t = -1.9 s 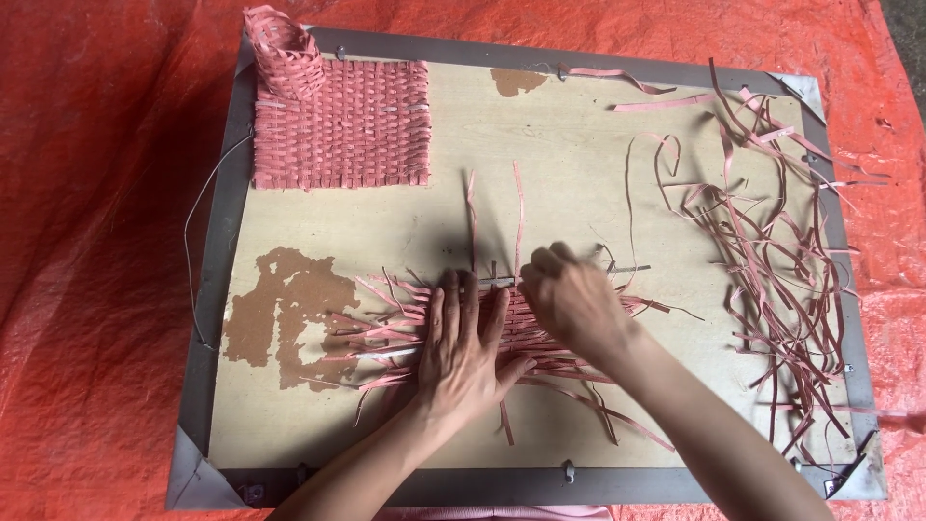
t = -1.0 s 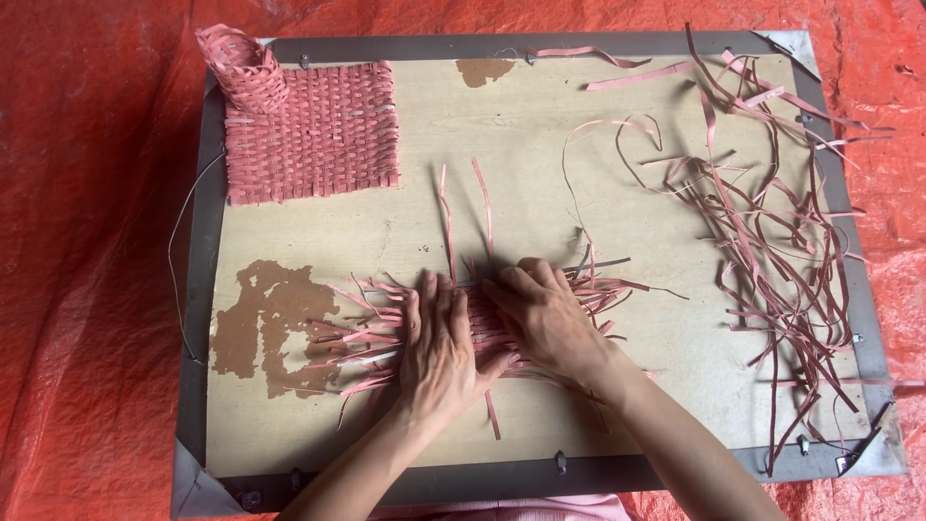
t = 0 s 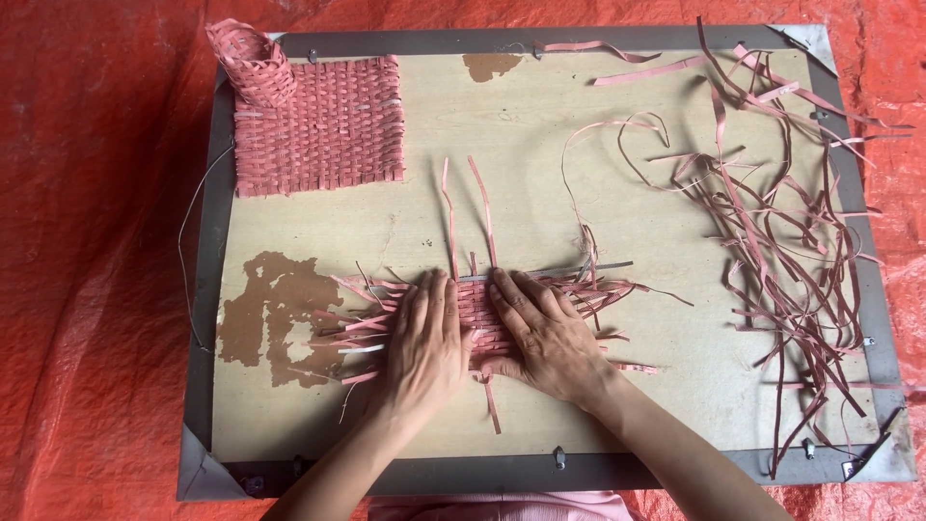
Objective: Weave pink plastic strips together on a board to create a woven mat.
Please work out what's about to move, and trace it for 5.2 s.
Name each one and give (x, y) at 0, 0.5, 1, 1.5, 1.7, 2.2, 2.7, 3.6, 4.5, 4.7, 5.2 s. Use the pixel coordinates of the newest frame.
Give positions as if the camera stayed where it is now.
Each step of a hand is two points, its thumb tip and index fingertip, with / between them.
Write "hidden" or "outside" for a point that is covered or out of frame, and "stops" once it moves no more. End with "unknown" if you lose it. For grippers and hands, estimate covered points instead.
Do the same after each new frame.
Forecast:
long thin pale pink strand: (584, 126) (584, 126) (584, 126) (584, 126) (584, 126) (584, 126) (584, 126) (584, 126) (674, 141) (776, 184) outside
left hand: (476, 332)/(454, 283) (474, 330)/(453, 285) (473, 330)/(454, 285) (468, 328)/(455, 283) (460, 324)/(454, 281) (513, 354)/(487, 279) (519, 382)/(492, 278) (523, 369)/(507, 285) stops
right hand: (479, 379)/(490, 289) (483, 370)/(491, 287) (483, 361)/(491, 292) (491, 344)/(489, 291) (495, 341)/(490, 290) (496, 342)/(492, 292) (491, 328)/(491, 325) (599, 473)/(594, 444) (753, 259)/(757, 253) (838, 288)/(841, 282) (847, 421)/(839, 409)

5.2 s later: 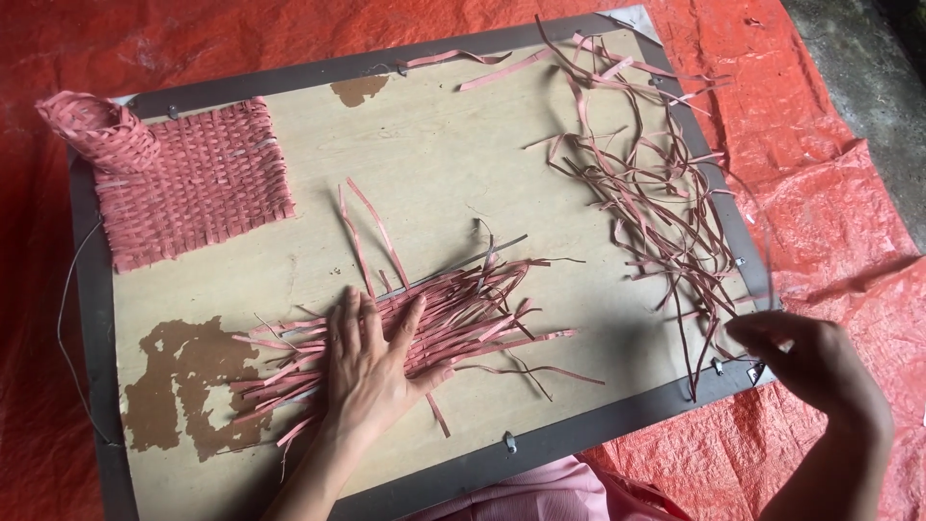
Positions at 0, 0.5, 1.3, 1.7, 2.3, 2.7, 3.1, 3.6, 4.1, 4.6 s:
partly woven pink mat with loose ends: (409, 340) (408, 339) (407, 340) (408, 337) (406, 336) (405, 336) (405, 333) (393, 332) (422, 336) (429, 334)
tangled pile of loose pink strips: (648, 200) (650, 194) (623, 130) (619, 138) stops
long thin pale pink strand: (752, 203) (675, 134) (675, 134) (675, 134) (675, 134) (675, 134) (675, 134) hidden hidden hidden
left hand: (451, 371)/(417, 293) (452, 371)/(417, 293) (453, 371)/(418, 294) (453, 373)/(417, 296) (447, 378)/(417, 297) (440, 376)/(416, 298) (434, 370)/(412, 294) (388, 367)/(379, 313) (379, 397)/(386, 369) (382, 378)/(377, 322)
right hand: (737, 338)/(730, 329) (667, 302)/(731, 229) (658, 199)/(687, 153) (628, 260)/(645, 219) (462, 375)/(445, 348) (445, 392)/(440, 354) (424, 403)/(440, 354) (436, 375)/(433, 352) (475, 342)/(464, 331) (485, 341)/(478, 331)

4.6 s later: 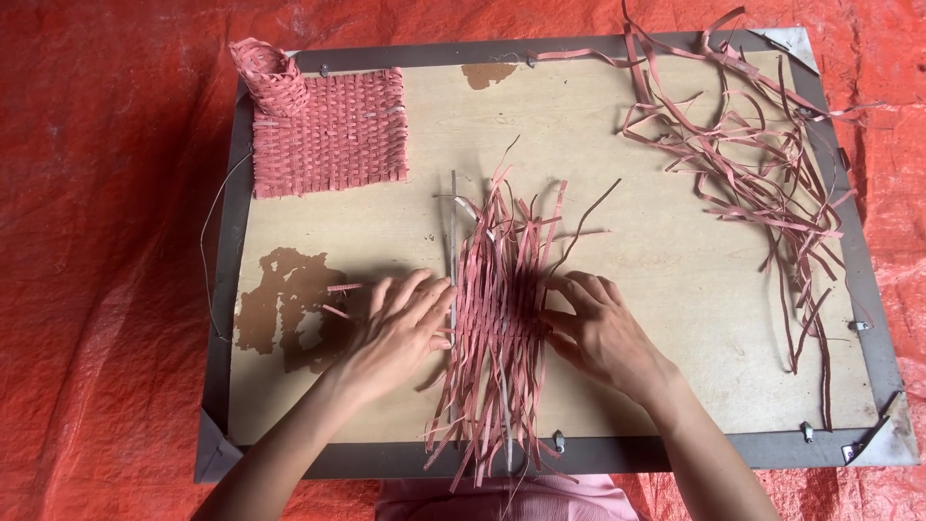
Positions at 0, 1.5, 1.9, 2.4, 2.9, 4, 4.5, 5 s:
left hand: (445, 344)/(453, 291) (454, 340)/(448, 324) (456, 338)/(445, 322) (458, 342)/(449, 331) (453, 342)/(448, 326) (449, 348)/(445, 306) (440, 341)/(449, 300) (442, 342)/(452, 308)
right hand: (549, 336)/(545, 325) (530, 324)/(536, 312) (507, 336)/(509, 302) (513, 334)/(516, 310) (518, 334)/(511, 307) (510, 337)/(511, 313) (512, 332)/(510, 308) (503, 336)/(498, 312)

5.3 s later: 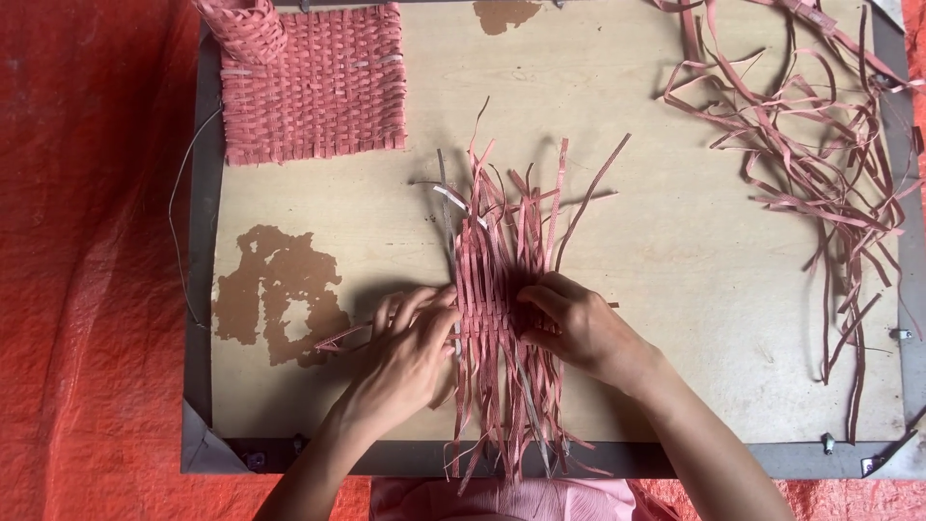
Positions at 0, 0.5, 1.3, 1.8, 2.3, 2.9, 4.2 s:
left hand: (446, 345)/(456, 315) (455, 353)/(458, 347) (459, 367)/(458, 357) (460, 367)/(454, 364) (465, 366)/(465, 366) (460, 346)/(452, 313) (465, 344)/(457, 319)
right hand: (523, 335)/(520, 297) (527, 331)/(522, 294) (488, 359)/(465, 305) (490, 360)/(461, 293) (489, 359)/(457, 288) (491, 352)/(459, 296) (560, 305)/(538, 298)

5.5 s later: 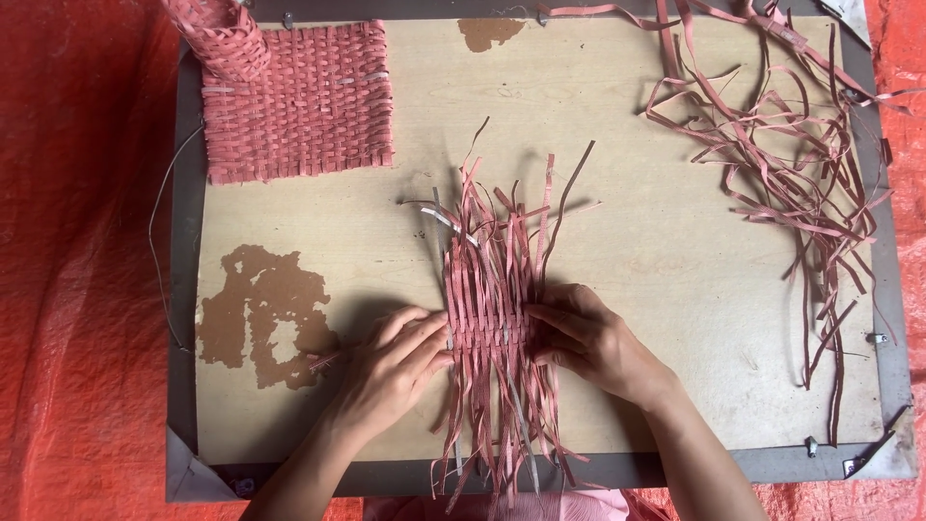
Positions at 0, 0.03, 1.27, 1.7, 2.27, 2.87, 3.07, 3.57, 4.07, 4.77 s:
left hand: (449, 361)/(446, 332) (449, 361)/(446, 330) (449, 351)/(450, 322) stops
right hand: (540, 357)/(529, 307) (540, 356)/(529, 307) (556, 321)/(535, 304) (558, 314)/(538, 318) (491, 329)/(490, 331) (497, 330)/(499, 331) (495, 333)/(496, 330) (556, 321)/(543, 335) (557, 308)/(553, 301) (544, 350)/(541, 314)

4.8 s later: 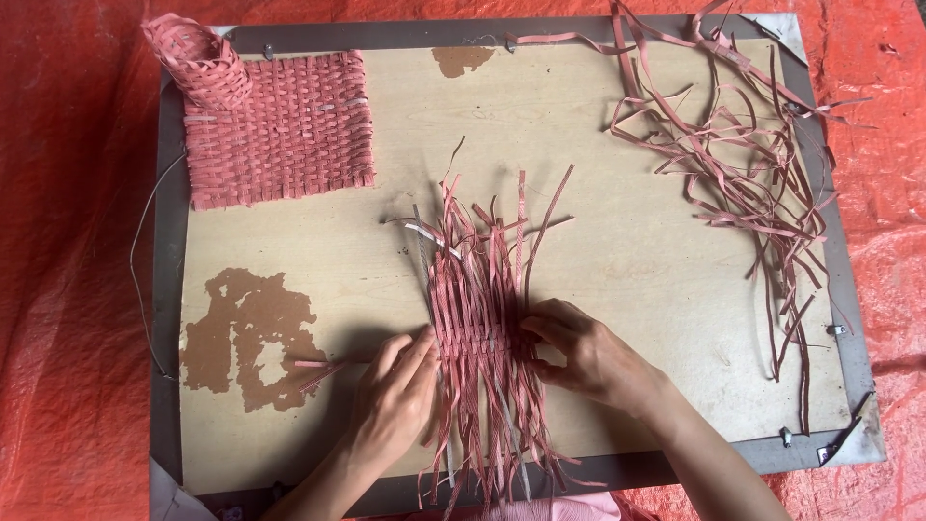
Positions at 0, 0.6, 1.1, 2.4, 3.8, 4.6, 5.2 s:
right hand: (527, 363)/(522, 328) (530, 359)/(524, 315) (526, 351)/(523, 318) (525, 333)/(512, 320) (499, 349)/(500, 335) (501, 348)/(498, 333) (502, 352)/(489, 324)

